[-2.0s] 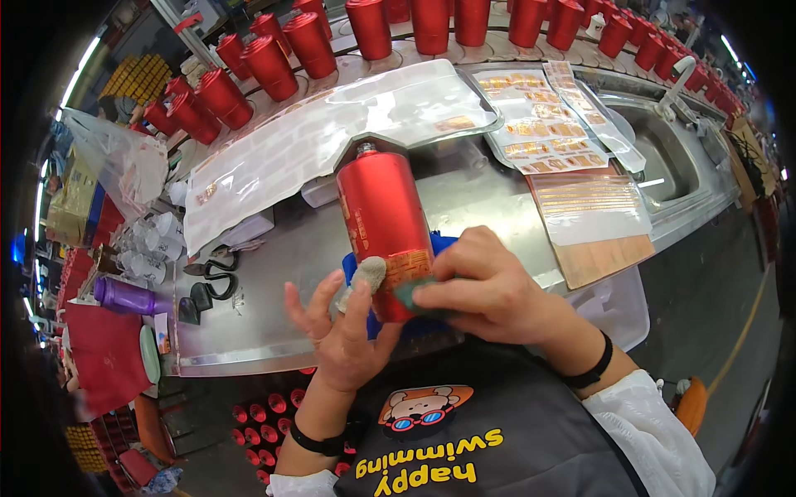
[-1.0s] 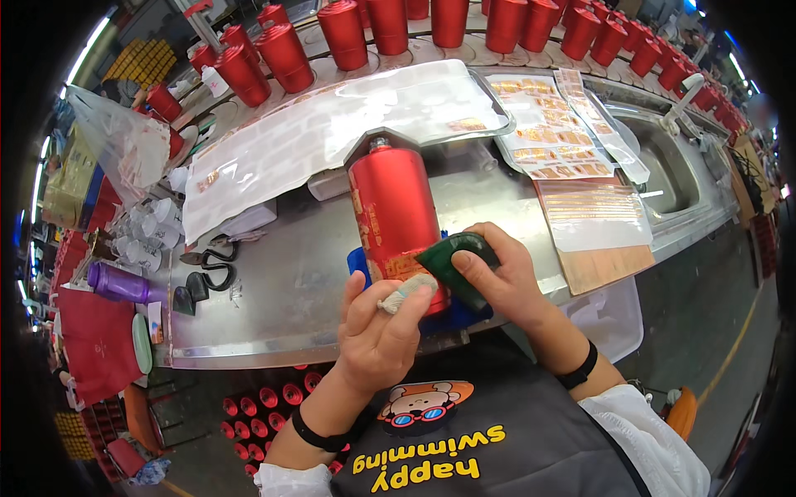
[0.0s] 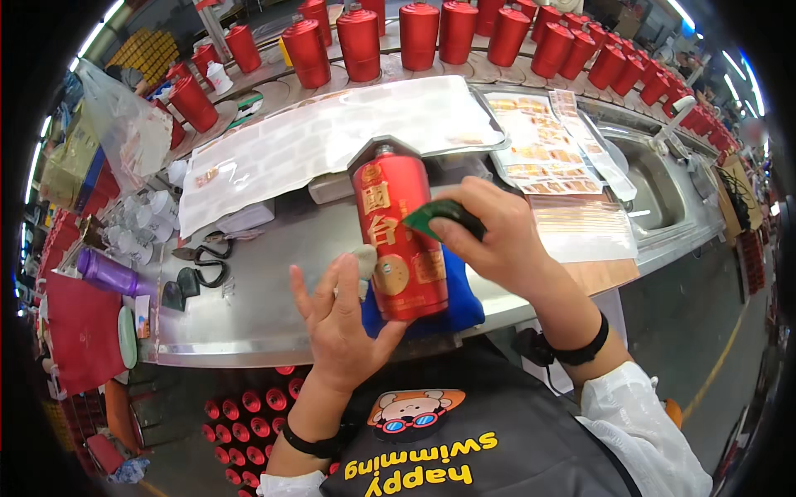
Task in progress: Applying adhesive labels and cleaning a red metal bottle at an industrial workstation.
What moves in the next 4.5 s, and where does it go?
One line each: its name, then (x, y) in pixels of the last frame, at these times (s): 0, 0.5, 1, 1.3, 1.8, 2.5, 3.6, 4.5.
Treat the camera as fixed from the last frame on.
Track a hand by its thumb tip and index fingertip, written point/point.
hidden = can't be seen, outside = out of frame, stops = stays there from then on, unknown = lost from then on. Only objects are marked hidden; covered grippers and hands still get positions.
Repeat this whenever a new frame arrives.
green plastic scraper: (440, 220) (429, 262) (433, 256) (449, 217) (409, 294) hidden hidden (466, 266)
thin gold decal strip: hidden hidden hidden hidden hidden hidden (551, 234) (414, 303)
left hand: (406, 315)/(351, 257) (416, 312)/(362, 253) (421, 316)/(364, 253) (425, 314)/(365, 252) (421, 312)/(366, 249) (412, 315)/(349, 246) (415, 315)/(353, 253) (394, 313)/(387, 307)
right hand: (431, 251)/(429, 228) (431, 254)/(430, 230) (436, 249)/(434, 226) (439, 239)/(438, 215) (443, 313)/(432, 301) (591, 237)/(588, 212) (565, 247)/(568, 242) (447, 317)/(454, 304)

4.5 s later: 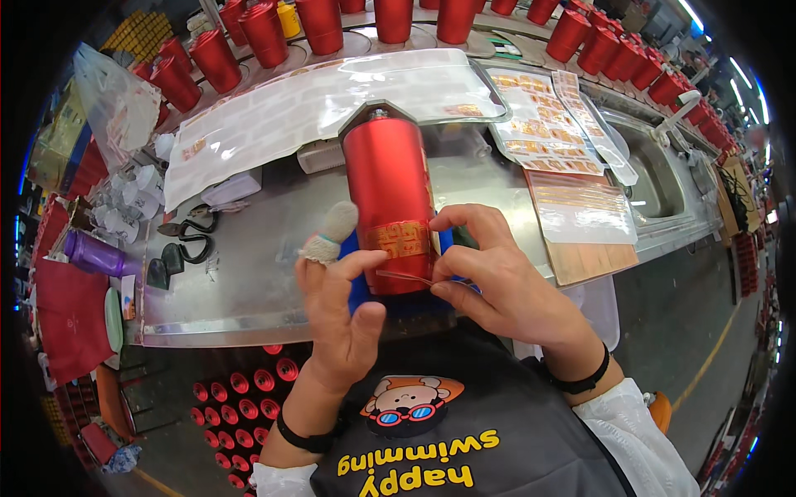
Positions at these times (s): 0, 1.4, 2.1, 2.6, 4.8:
thin gold decal strip: (405, 276) (420, 285) (420, 285) (433, 283) (432, 281)
left hand: (383, 287)/(376, 281) (391, 284)/(360, 259) (377, 307)/(373, 305) (390, 314)/(399, 320) (376, 260)/(349, 214)
right hand: (440, 292)/(448, 277) (451, 286)/(461, 275) (450, 285)/(458, 275) (454, 293)/(467, 280) (466, 265)/(464, 245)

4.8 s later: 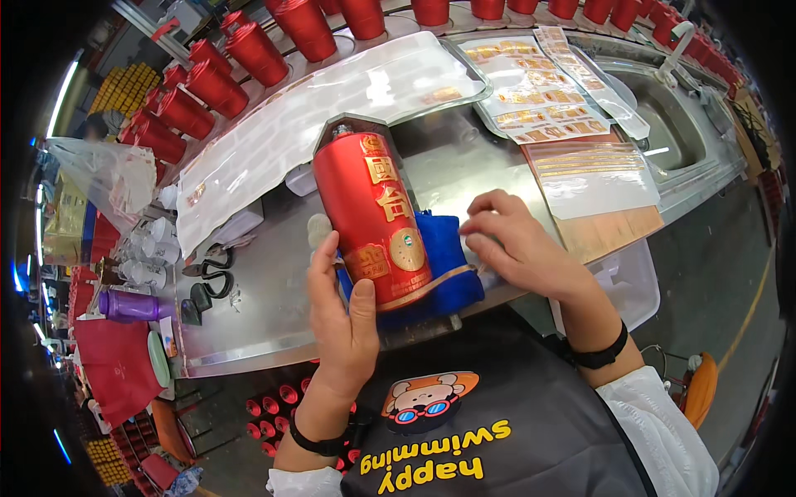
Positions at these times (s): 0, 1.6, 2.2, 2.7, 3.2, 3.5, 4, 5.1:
thin gold decal strip: (429, 287) (407, 302) (408, 301) (409, 300) (408, 301) (408, 301) (408, 300) (420, 294)
left hand: (365, 280)/(334, 237) (369, 284)/(335, 219) (371, 287)/(337, 219) (375, 288)/(337, 219) (378, 292)/(336, 218) (376, 311)/(340, 262) (370, 327)/(371, 311) (377, 326)/(376, 327)

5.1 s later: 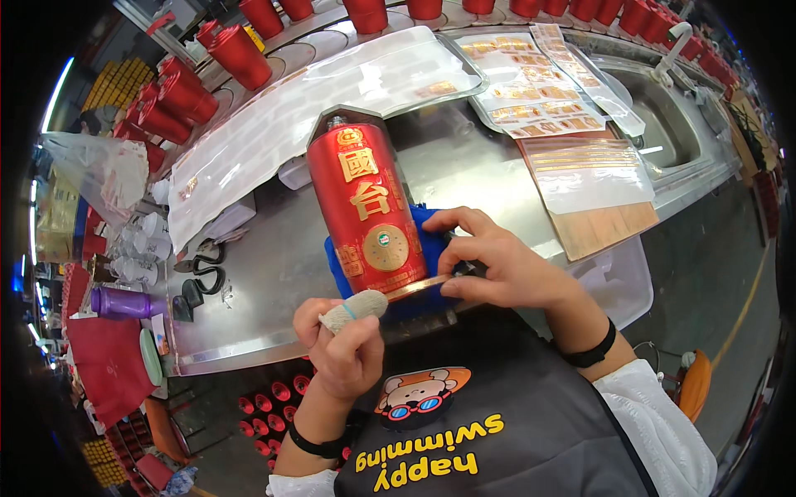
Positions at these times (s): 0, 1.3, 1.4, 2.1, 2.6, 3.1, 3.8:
green plastic scraper: (465, 267) (498, 257) (502, 254) (494, 250) (491, 249) stops
thin gold decal strip: (415, 287) (422, 290) (427, 286) (440, 276) (437, 275) (426, 279) (427, 279)
left hand: (371, 320)/(370, 320) (373, 319)/(368, 315) (376, 317)/(375, 316) (402, 312)/(424, 308) (393, 306)/(413, 313) (393, 317)/(403, 312) (391, 313)/(401, 312)
right hand: (447, 294)/(448, 269) (471, 293)/(478, 280) (475, 281)/(481, 272) (467, 273)/(469, 262) (461, 273)/(464, 259) stops

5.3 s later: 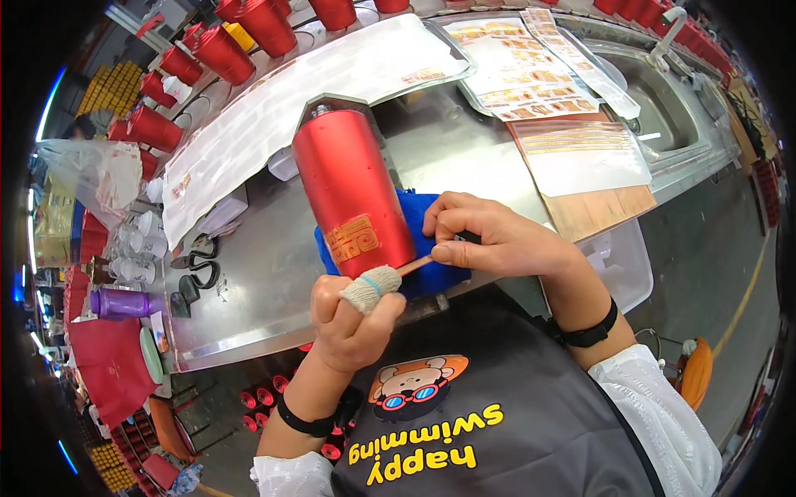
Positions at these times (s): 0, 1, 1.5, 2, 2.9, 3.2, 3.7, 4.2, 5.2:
green plastic scraper: (468, 237) (464, 239) (463, 240) (461, 241) hidden hidden (451, 269) stops
thin gold decal strip: (414, 265) (409, 268) (413, 265) (413, 266) (382, 279) (387, 278) (368, 285) (366, 287) (362, 287)
left hand: (383, 293)/(395, 301) (381, 298)/(390, 297) (381, 292)/(397, 298) (387, 295)/(404, 298) (375, 284)/(335, 249) (371, 281)/(322, 232) (386, 267)/(321, 221) stops
right hand: (438, 261)/(449, 253) (433, 264)/(447, 254) (432, 265)/(448, 255) (428, 264)/(443, 255) (413, 276)/(428, 248) (411, 278)/(426, 248) (451, 259)/(428, 235) (442, 266)/(420, 245) (443, 264)/(421, 243)

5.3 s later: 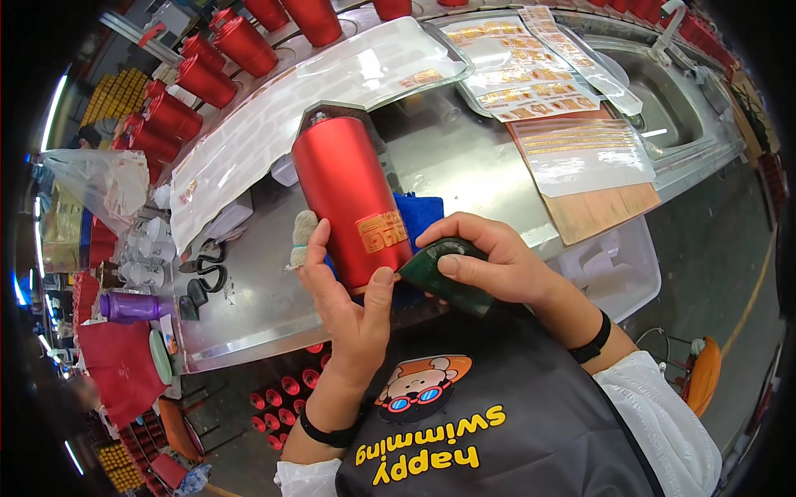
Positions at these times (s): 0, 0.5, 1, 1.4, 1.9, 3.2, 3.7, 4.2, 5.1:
red metal bottle with gold lettering: (351, 203) (350, 203) (350, 201) (350, 200) (352, 202) (351, 202) (355, 201) (354, 199) (339, 214)
green plastic scraper: (444, 273) (449, 271) (454, 268) (457, 265) (433, 263) (402, 293) (411, 290) (411, 289) (398, 298)
thin gold decal strip: (362, 290) (391, 279) (387, 281) (384, 282) (380, 283) (374, 285) (381, 283) (382, 283) (363, 292)
left hand: (380, 268)/(323, 225) (379, 270)/(320, 223) (364, 307)/(359, 299) (390, 293)/(407, 287) (386, 278)/(341, 238) (381, 282)/(320, 238) (388, 275)/(329, 229) (391, 274)/(333, 228) (368, 287)/(302, 240)
right hand: (441, 265)/(419, 246) (445, 261)/(425, 243) (450, 260)/(431, 239) (452, 256)/(434, 238) (438, 269)/(425, 250) (440, 294)/(418, 293) (445, 295)/(423, 291) (446, 292)/(423, 288) (430, 296)/(421, 294)

